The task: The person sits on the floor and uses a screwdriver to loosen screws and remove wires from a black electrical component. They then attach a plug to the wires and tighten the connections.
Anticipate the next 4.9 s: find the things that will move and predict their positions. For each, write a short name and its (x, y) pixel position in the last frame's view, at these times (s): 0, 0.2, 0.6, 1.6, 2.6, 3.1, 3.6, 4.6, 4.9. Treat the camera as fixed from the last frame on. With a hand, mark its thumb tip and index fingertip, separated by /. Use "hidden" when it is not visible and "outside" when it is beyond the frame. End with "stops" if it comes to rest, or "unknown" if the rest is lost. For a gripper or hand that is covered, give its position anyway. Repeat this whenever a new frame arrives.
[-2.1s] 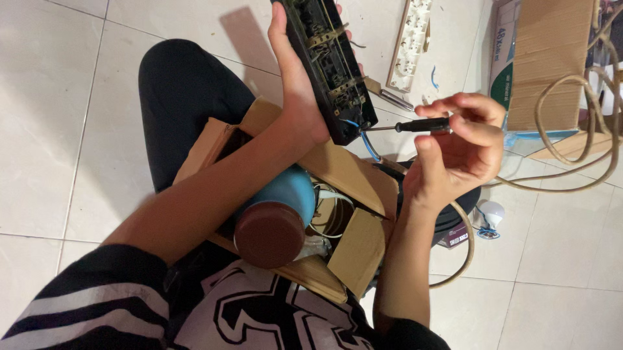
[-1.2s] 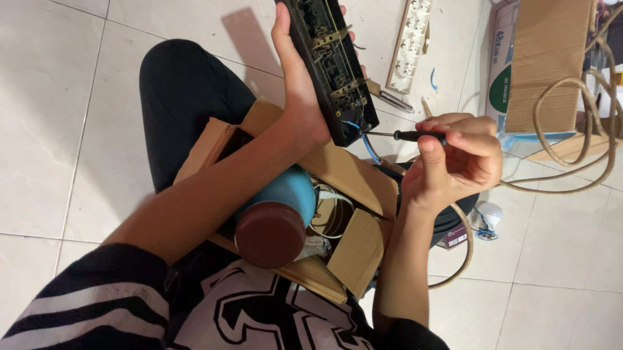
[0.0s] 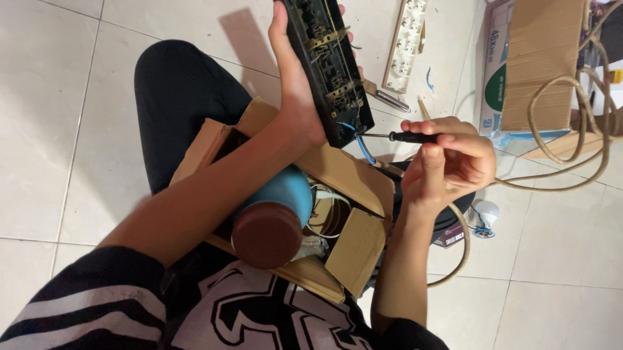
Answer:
black power strip housing: (325, 61) (326, 62) (325, 60) (324, 59) (321, 35) (331, 38) stops
black-handled screwdriver: (402, 136) (404, 138) (405, 138) (405, 136) (413, 143) (426, 149) stops
left hand: (273, 6)/(341, 15) (274, 9)/(343, 17) (272, 9)/(342, 12) (272, 6)/(341, 12) (279, 7)/(349, 14) (298, 25)/(355, 33) (296, 22)/(354, 32) (295, 20)/(356, 30) (299, 24)/(358, 32)
right hand: (433, 141)/(448, 138) (423, 153)/(441, 144) (430, 140)/(447, 145) (435, 138)/(458, 136) (430, 147)/(454, 143) (432, 153)/(454, 147) (433, 146)/(456, 139) (431, 148)/(455, 142) (442, 148)/(454, 140)

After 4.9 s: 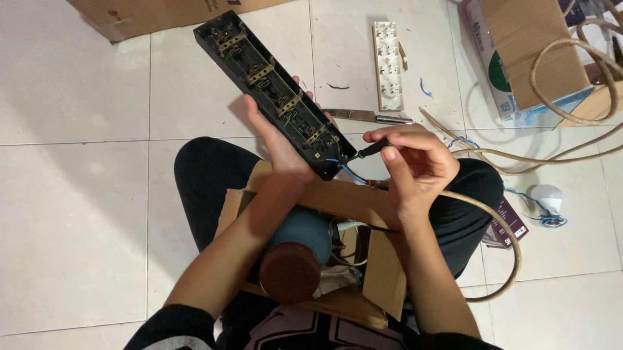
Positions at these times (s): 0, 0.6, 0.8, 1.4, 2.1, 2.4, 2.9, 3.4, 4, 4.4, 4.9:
black power strip housing: (274, 94) (274, 94) (274, 95) (274, 96) (271, 96) (272, 97) (272, 97) (272, 97) (271, 96) (261, 115) (270, 101)
black-handled screwdriver: (369, 151) (368, 152) (368, 152) (424, 140) hidden hidden hidden hidden (375, 148) (341, 100) (347, 76)
left hand: (243, 101)/(297, 83) (243, 100)/(295, 83) (242, 99)/(295, 83) (243, 99)/(297, 82) (242, 100)/(294, 80) (240, 101)/(294, 82) (241, 100)/(293, 82) (242, 100)/(294, 82) (242, 100)/(294, 82) (227, 119)/(275, 100) (251, 114)/(274, 98)
right hand: (385, 149)/(392, 139) (384, 151)/(393, 143) (383, 146)/(394, 140) (388, 146)/(392, 144) (329, 165)/(344, 162) (336, 169)/(341, 163) (338, 171)/(332, 161) (336, 169)/(326, 153) (341, 154)/(344, 139) (335, 108)/(334, 107) (319, 106)/(326, 103)

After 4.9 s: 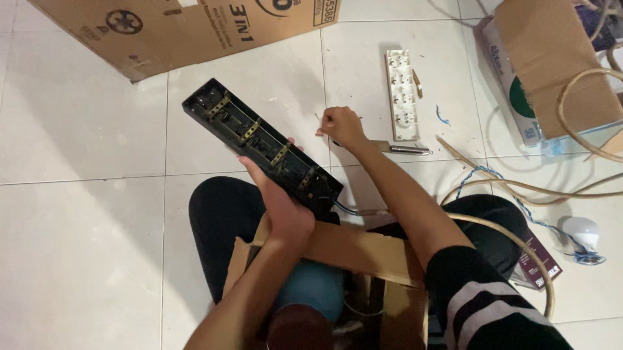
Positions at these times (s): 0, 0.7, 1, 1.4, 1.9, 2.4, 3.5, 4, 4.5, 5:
black power strip housing: (263, 146) (276, 151) (265, 135) (269, 141) (270, 148) (270, 147) (261, 143) (257, 145) (262, 144) (266, 145)
black-handled screwdriver: (344, 107) (352, 67) (410, 124) (395, 231) (370, 215) (365, 219) (356, 233) (351, 235) (358, 221) (352, 218)
left hand: (243, 164)/(268, 141) (246, 157)/(288, 138) (227, 145)/(291, 117) (224, 142)/(285, 121) (221, 145)/(287, 121) (225, 146)/(287, 122) (226, 148)/(279, 130) (221, 150)/(276, 130) (221, 149)/(279, 122) (222, 149)/(283, 121)
right hand: (320, 130)/(327, 126) (341, 68)/(339, 61) (400, 129)/(411, 122) (418, 235)/(435, 232) (396, 220)/(413, 220) (385, 228)/(404, 225) (371, 262)/(389, 253) (371, 264)/(387, 255) (366, 230)/(395, 228) (367, 216)/(384, 216)

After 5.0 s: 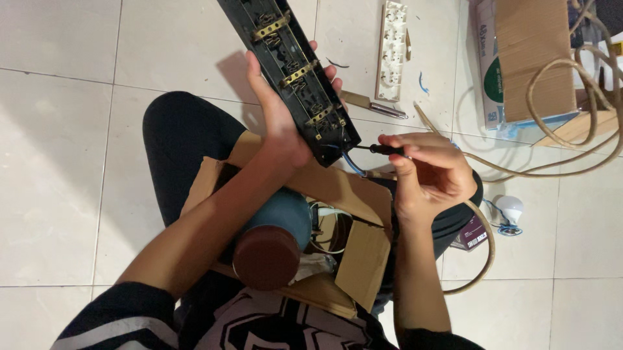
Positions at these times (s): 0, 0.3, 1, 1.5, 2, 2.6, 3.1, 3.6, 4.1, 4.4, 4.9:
black-handled screwdriver: (380, 149) (386, 147) (388, 145) stops
right hand: (397, 147)/(413, 149) (392, 152)/(422, 149) (397, 150)/(425, 147) (406, 142)/(433, 135) (400, 142)/(428, 142) (410, 139)/(425, 134) (410, 137)/(425, 132) (404, 141)/(428, 136) (397, 140)/(420, 134) (410, 139)/(431, 129) (401, 140)/(426, 132)

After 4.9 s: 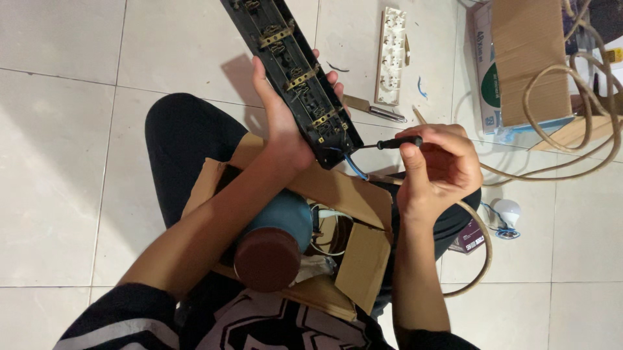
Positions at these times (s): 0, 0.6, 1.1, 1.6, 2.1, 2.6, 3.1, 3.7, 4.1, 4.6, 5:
black power strip housing: (294, 71) (293, 72) (294, 71) (293, 72) (292, 71) (290, 72) (289, 71) (290, 71) (272, 75) (265, 98) (264, 95)
black-handled screwdriver: (387, 144) (390, 141) (390, 140) (391, 140) (444, 144) hidden hidden hidden (427, 87) (320, 84) (332, 80)
small black cable clamp: hidden hidden hidden hidden hidden (347, 149) (354, 149) (350, 147) (392, 86) (304, 88) (311, 95)
left hand: (252, 61)/(318, 55) (251, 60)/(317, 56) (251, 60)/(317, 55) (249, 61)/(316, 56) (250, 61)/(315, 57) (251, 61)/(314, 58) (250, 60)/(314, 57) (250, 60)/(314, 57) (236, 71)/(296, 64) (230, 96)/(282, 86) (232, 92)/(283, 89)
right hand: (402, 143)/(426, 136) (411, 135)/(427, 128) (411, 137)/(431, 128) (407, 135)/(430, 125) (416, 127)/(418, 136) (349, 146)/(358, 147) (357, 155)/(353, 141) (354, 147)/(353, 142) (398, 79)/(397, 78) (310, 83)/(310, 87) (315, 82)/(322, 83)

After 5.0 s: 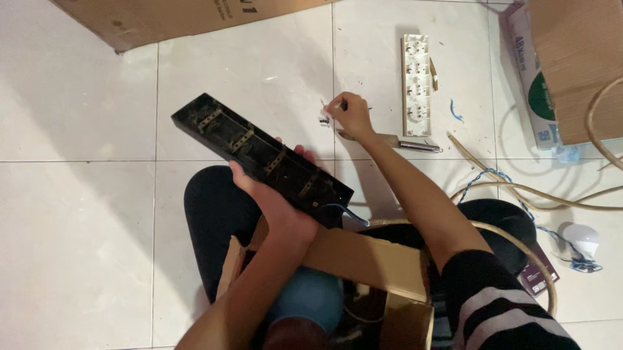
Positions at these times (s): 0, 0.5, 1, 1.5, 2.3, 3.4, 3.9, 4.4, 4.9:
black power strip housing: (263, 160) (255, 154) (267, 162) (282, 157) (289, 166) stops
black-handled screwdriver: (344, 104) (381, 227) (376, 267) (462, 328) (391, 248) (349, 224) (354, 217) (347, 216) (345, 223)
tan power cable with blue wire ends: (516, 242) (516, 242) (494, 261) (433, 339) stops
left hand: (230, 167)/(283, 148) (205, 155)/(277, 128) (211, 151)/(287, 132) (228, 142)/(303, 131) (235, 150)/(309, 137) (238, 150)/(308, 143) stops
right hand: (326, 109)/(334, 109) (350, 225)/(352, 229) (347, 257)/(351, 254) (422, 284)/(413, 281) (453, 235)/(407, 256) (361, 210)/(354, 216) (337, 209)/(358, 197) (341, 217)/(374, 209) (354, 218)/(371, 213)

